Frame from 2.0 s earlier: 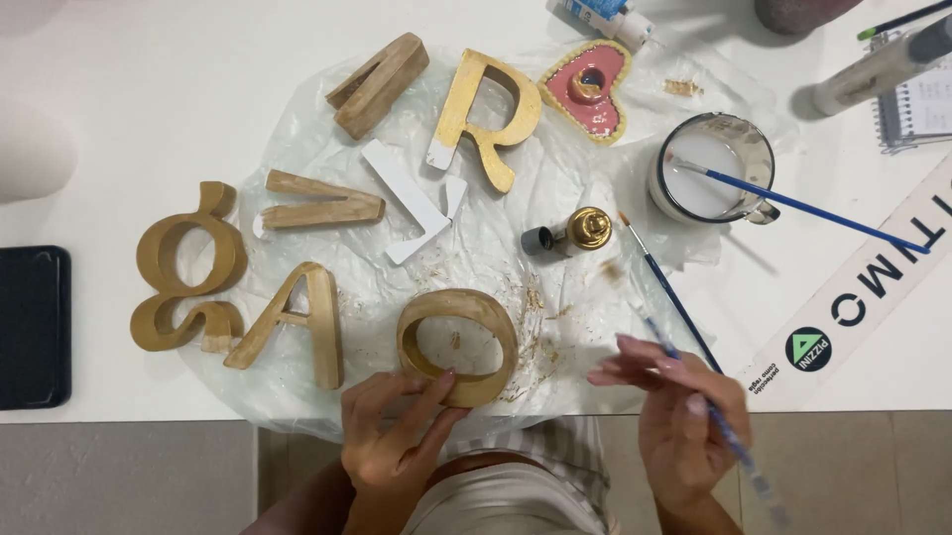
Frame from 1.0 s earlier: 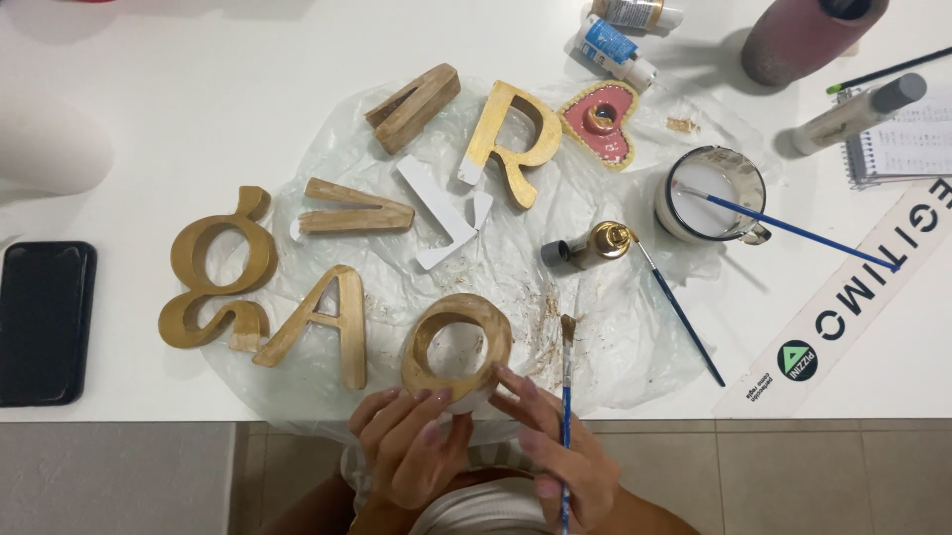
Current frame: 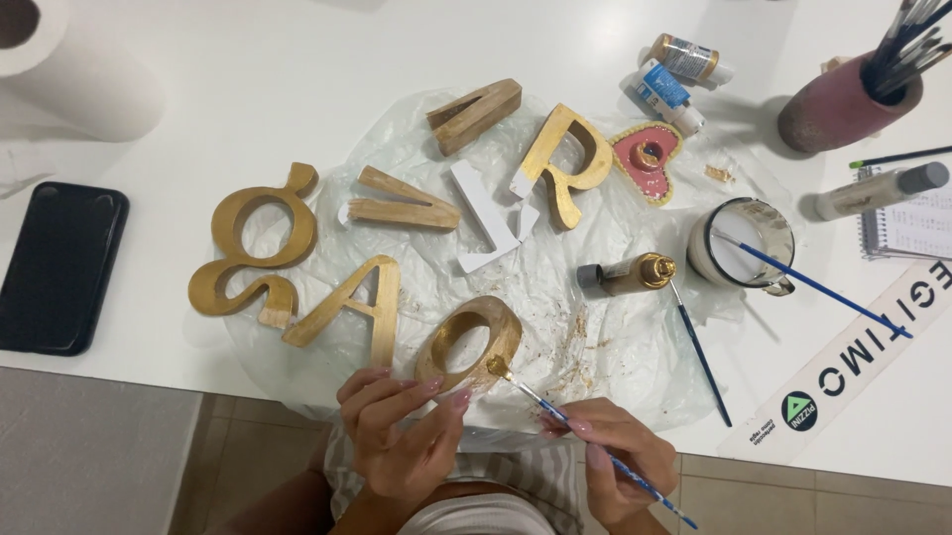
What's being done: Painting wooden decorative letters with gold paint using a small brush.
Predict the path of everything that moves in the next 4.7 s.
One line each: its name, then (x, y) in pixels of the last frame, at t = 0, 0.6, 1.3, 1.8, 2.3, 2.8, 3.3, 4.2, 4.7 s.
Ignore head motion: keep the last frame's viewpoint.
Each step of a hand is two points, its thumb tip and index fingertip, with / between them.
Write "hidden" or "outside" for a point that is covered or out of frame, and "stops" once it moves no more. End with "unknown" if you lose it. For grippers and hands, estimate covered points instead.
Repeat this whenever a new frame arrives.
paint-stained blue flat brush: (591, 441) (613, 428) (614, 413) (611, 411) (675, 412) (624, 460) (619, 464) (637, 462) (667, 437)
left hand: (459, 385)/(461, 403) (457, 382)/(458, 398) (455, 380)/(456, 395) (454, 382)/(452, 394) (459, 383)/(458, 395) (478, 389)/(476, 401) stops
right hand: (593, 437)/(575, 423) (617, 425)/(599, 410) (607, 412)/(596, 396) (599, 406)/(589, 393) (667, 411)/(646, 398) (619, 459)/(600, 438) (616, 467)/(590, 442) (627, 446)/(600, 429) (644, 419)/(620, 406)

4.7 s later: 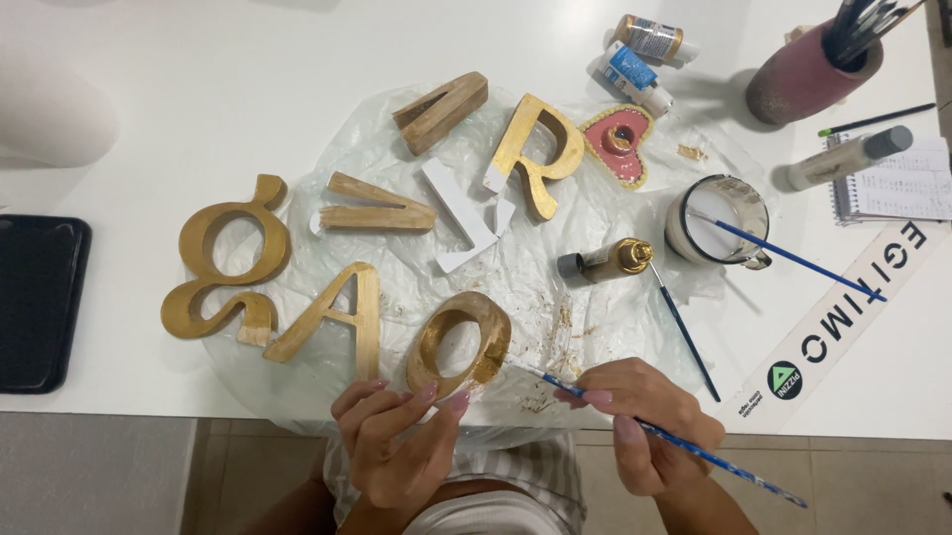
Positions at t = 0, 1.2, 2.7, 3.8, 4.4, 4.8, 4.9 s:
paint-stained blue flat brush: (649, 427) (655, 349) (674, 392) (603, 449) (629, 470) (658, 421) (657, 430)
left hand: (460, 391)/(459, 407) (461, 393)/(460, 404) (485, 400)/(481, 409) stops
right hand: (625, 410)/(601, 399) (645, 344)/(622, 339) (636, 372)/(614, 360) (586, 431)/(578, 426) (606, 446)/(583, 450) (626, 401)/(579, 399) (623, 399)/(602, 392)

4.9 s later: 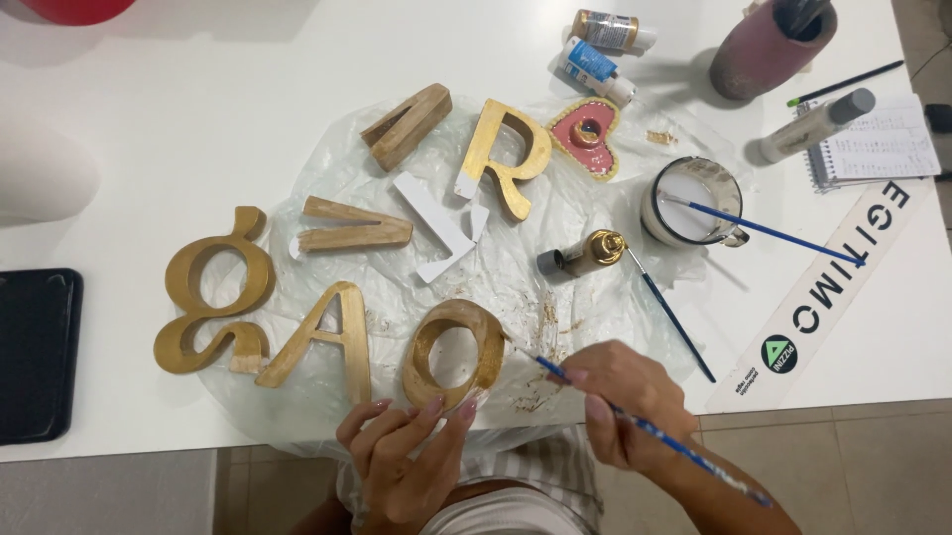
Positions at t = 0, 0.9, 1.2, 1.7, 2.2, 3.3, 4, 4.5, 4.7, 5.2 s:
paint-stained blue flat brush: (631, 416) (587, 489) (585, 489) (574, 492) (572, 491) (602, 469) (591, 469) (592, 469) (611, 466) (635, 442)
left hand: (476, 402)/(466, 414) (459, 412)/(444, 425) (460, 411)/(447, 426) (465, 409)/(453, 423) (471, 409)/(457, 423) (459, 401)/(436, 405) (455, 395)/(421, 400) (456, 399)/(424, 404) stops
right hand: (596, 389)/(575, 384) (574, 491)/(564, 470) (573, 497)/(564, 470) (558, 487)/(552, 469) (565, 462)/(554, 470) (594, 455)/(556, 437) (593, 461)/(547, 436) (591, 461)/(546, 431) (604, 451)/(565, 431) (607, 411)/(572, 401)

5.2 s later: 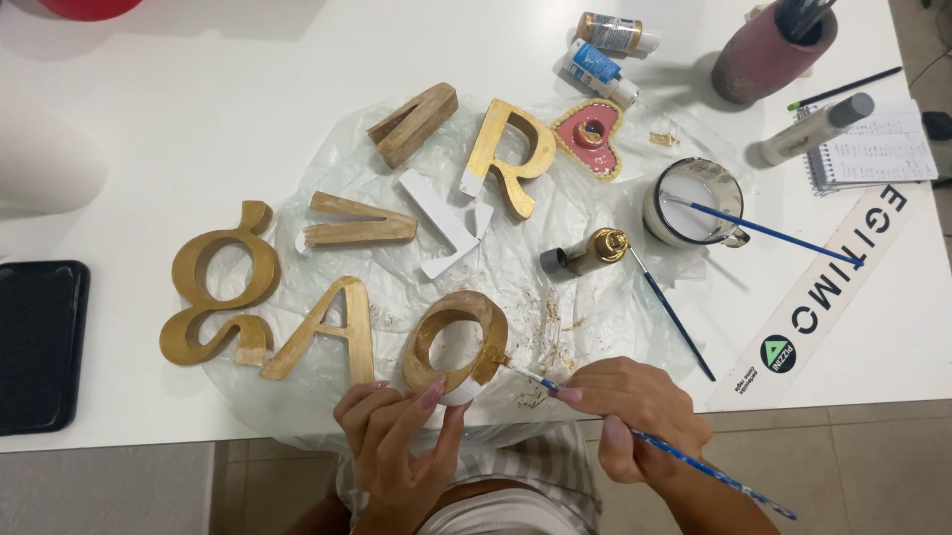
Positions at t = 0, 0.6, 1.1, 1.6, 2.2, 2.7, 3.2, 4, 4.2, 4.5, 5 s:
paint-stained blue flat brush: (640, 435) (583, 470) (586, 477) (584, 477) (661, 429) (638, 436) (638, 427) (647, 397) (646, 412) (642, 405) (643, 417)
right hand: (612, 405)/(577, 396) (578, 467)/(543, 432) (586, 486)/(553, 451) (585, 488)/(546, 442) (630, 412)/(594, 404) (597, 416)/(568, 407) (595, 404)/(569, 403) (601, 377)/(572, 372) (592, 397)/(558, 392) (594, 391)/(560, 388) (594, 401)/(563, 403)

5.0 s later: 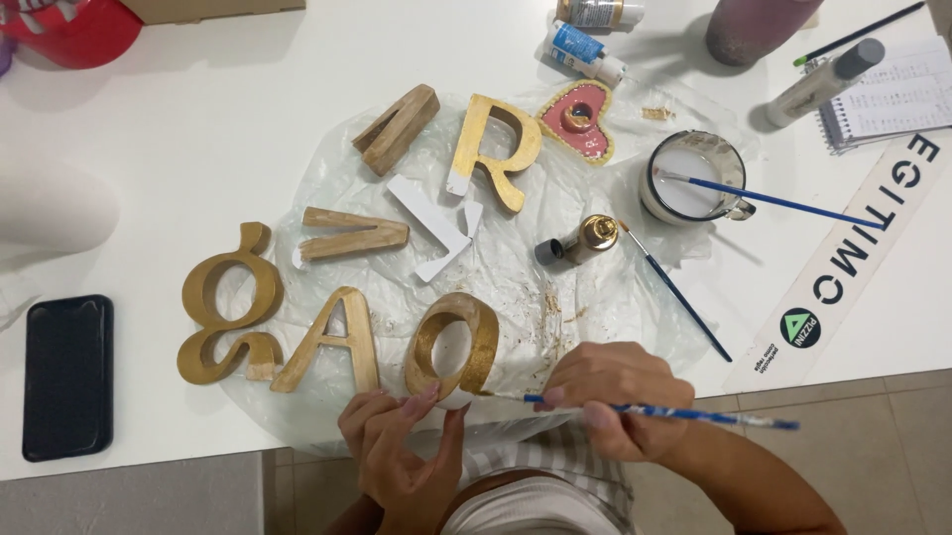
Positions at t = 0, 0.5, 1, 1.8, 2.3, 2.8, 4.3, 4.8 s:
gold wooden letter O: (451, 349) (455, 352) (478, 358) stops
paint-stained blue flat brush: (632, 409) (696, 368) (721, 363) (614, 342) (612, 326) (592, 349) (507, 400) (530, 402)
left hand: (454, 397)/(429, 395) (461, 402)/(439, 403) (480, 452)/(474, 444) (484, 433)/(479, 404) (477, 433)/(478, 404) (478, 434)/(474, 402) (463, 437)/(457, 403) (467, 438)/(459, 406)
right hand: (581, 396)/(552, 400) (656, 348)/(624, 337) (700, 353)/(678, 339) (584, 354)/(577, 357) (576, 333)/(566, 336) (573, 338)/(561, 330) (512, 401)/(505, 401) (552, 415)/(519, 404)

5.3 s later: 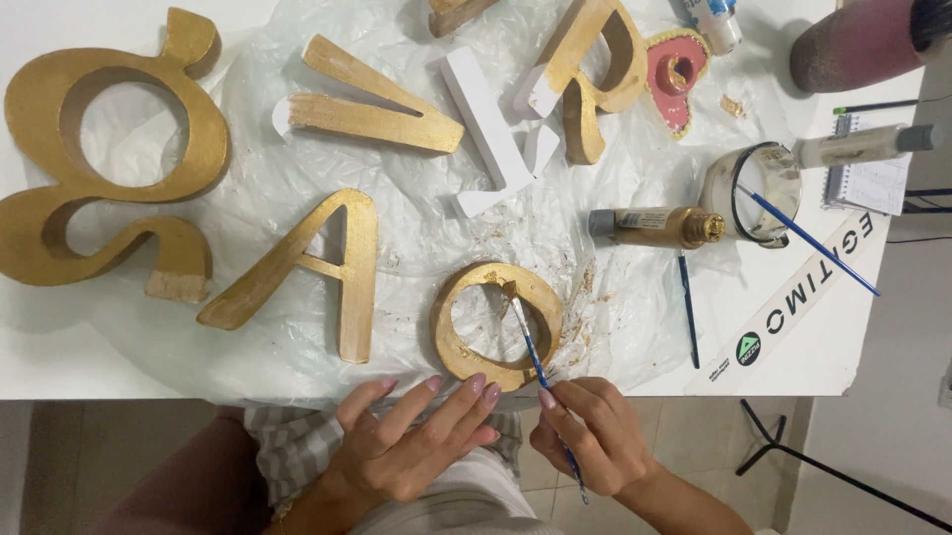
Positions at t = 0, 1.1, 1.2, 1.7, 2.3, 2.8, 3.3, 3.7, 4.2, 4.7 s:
paint-stained blue flat brush: (546, 391) (653, 330) (678, 343) (650, 332) (692, 325) (675, 343) (626, 322) (618, 274) (625, 277) (638, 303)
right hand: (551, 408)/(547, 395) (619, 315)/(615, 309) (640, 324)/(639, 320) (620, 322)/(611, 310) (663, 310)/(650, 304) (648, 331)/(642, 324) (599, 311)/(588, 303) (595, 278)/(576, 278) (601, 277)/(585, 278) (609, 297)/(596, 295)

